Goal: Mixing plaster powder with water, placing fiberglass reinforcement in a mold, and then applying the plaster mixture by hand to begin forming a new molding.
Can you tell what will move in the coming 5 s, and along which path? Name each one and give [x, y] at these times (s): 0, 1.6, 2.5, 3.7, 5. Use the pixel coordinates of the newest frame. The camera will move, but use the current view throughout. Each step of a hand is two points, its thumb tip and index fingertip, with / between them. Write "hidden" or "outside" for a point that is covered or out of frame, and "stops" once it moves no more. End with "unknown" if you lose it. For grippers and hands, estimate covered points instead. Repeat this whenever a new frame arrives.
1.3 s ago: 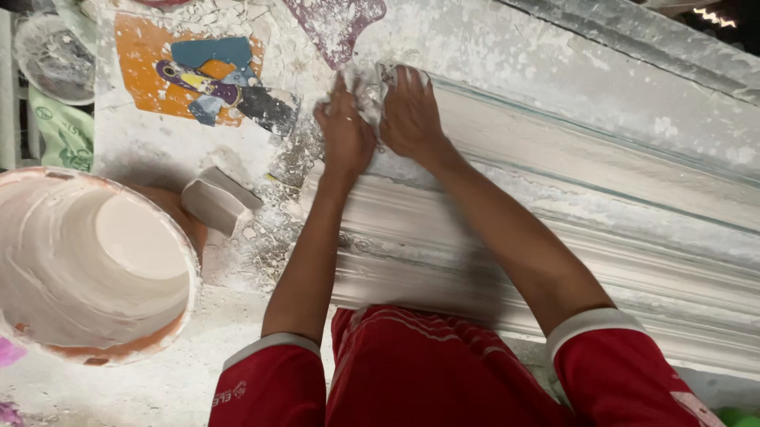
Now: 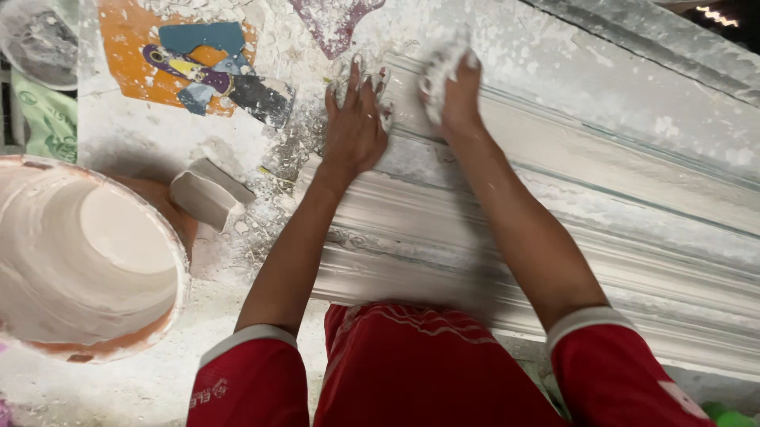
left hand: [382, 129]/[378, 87] [373, 188]/[362, 162] [369, 184]/[360, 161] [370, 193]/[360, 162] [14, 296]/outside
right hand: [462, 43]/[442, 59] [547, 175]/[555, 127] [405, 38]/[404, 50] [697, 164]/[694, 160] [60, 277]/[70, 249]

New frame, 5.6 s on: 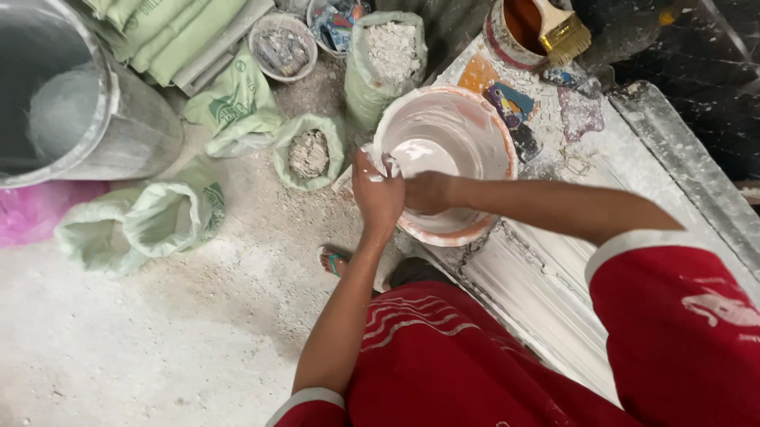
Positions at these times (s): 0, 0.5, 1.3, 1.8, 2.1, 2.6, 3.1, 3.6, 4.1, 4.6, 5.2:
right hand: [409, 214]/[413, 208] [431, 198]/[441, 193] [429, 182]/[434, 186] [430, 203]/[435, 204] [389, 170]/[397, 175] [422, 169]/[429, 168] [413, 183]/[415, 179] [438, 193]/[443, 194] [420, 207]/[427, 205] [410, 213]/[412, 207] [405, 205]/[411, 207]

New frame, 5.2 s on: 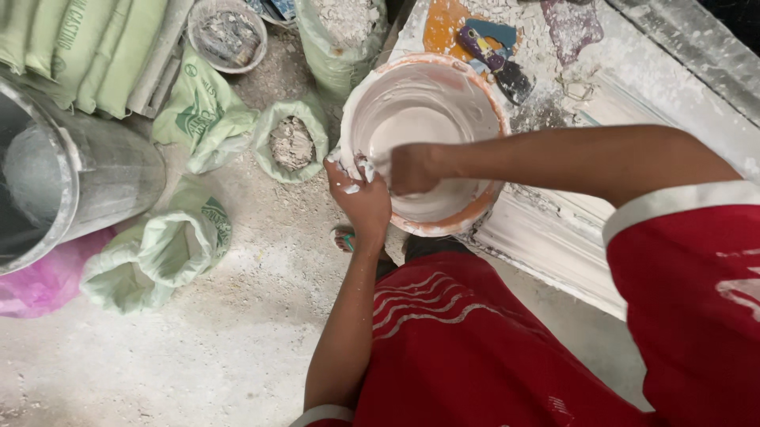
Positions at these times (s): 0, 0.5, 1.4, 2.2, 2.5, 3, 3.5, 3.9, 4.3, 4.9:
right hand: [400, 189]/[407, 188] [438, 186]/[443, 186] [416, 168]/[421, 168] [417, 189]/[423, 184] [400, 181]/[407, 181] [397, 185]/[401, 183] [392, 180]/[394, 178] [410, 152]/[414, 156] [407, 175]/[400, 172] [395, 175]/[397, 172]

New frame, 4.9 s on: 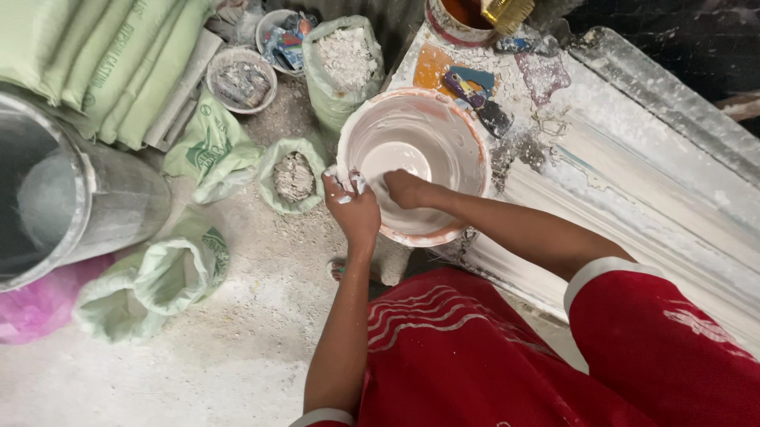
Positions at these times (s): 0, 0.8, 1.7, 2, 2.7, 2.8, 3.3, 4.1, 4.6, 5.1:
orange plaster-coated bucket: [413, 166] [410, 161] [425, 165] [552, 119] [617, 67] [631, 63] [640, 62] [611, 76] [588, 81] [643, 78]
left hand: [355, 182]/[348, 176] [366, 184]/[349, 186] [365, 203]/[322, 210] [498, 136]/[513, 160] [590, 59]/[573, 56] [603, 53]/[601, 51] [612, 54]/[615, 60] [586, 71]/[584, 59] [565, 83]/[541, 79] [617, 77]/[613, 85]
right hand: [388, 196]/[390, 194] [404, 178]/[403, 175] [499, 151]/[492, 148] [598, 111]/[592, 112] [637, 84]/[628, 94] [635, 85]/[626, 91] [621, 104]/[609, 105] [608, 106]/[605, 113] [604, 109]/[603, 117] [611, 109]/[614, 118]

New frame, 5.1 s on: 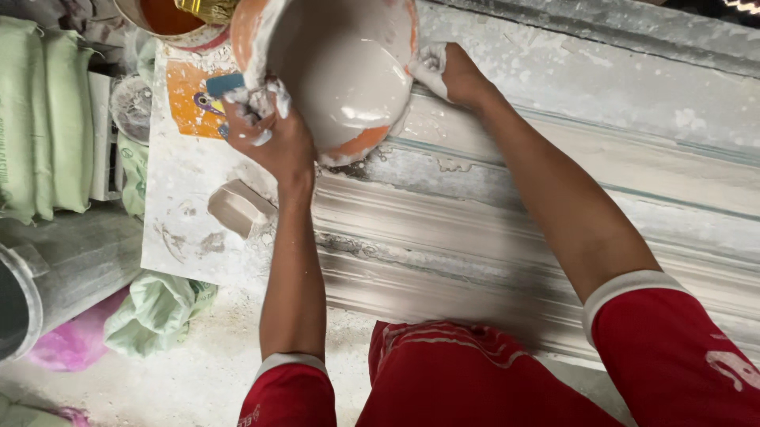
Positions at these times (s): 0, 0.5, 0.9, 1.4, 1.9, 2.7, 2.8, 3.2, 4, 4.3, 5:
orange plaster-coated bucket: [327, 69] [395, 81] [537, 133] outside outside outside outside outside outside outside outside
left hand: [270, 93]/[268, 108] [344, 106]/[335, 101] [478, 151]/[468, 157] [710, 192]/[699, 207] outside outside outside outside outside outside outside
right hand: [407, 73]/[418, 84] [457, 88]/[466, 99] [550, 109]/[552, 120] [718, 137]/[715, 143] outside outside outside outside outside outside outside

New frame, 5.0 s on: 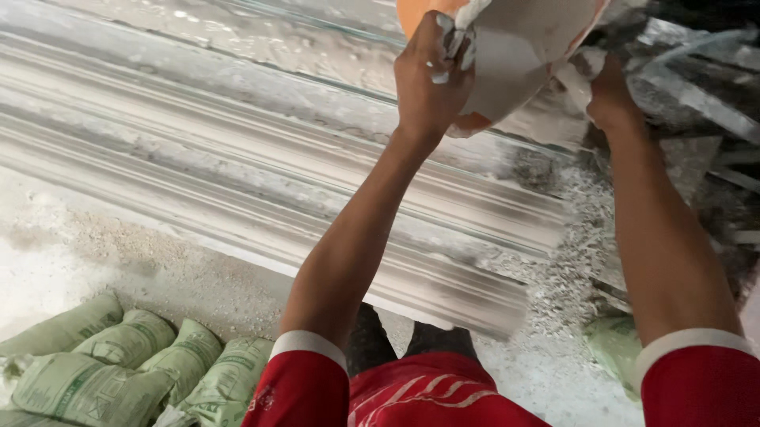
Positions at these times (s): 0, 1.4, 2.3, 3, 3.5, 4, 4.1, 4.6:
orange plaster-coated bucket: [505, 50] outside outside hidden hidden outside outside outside
left hand: [462, 66]/[446, 55] outside outside unknown
right hand: [551, 71]/[589, 57] outside outside outside unknown

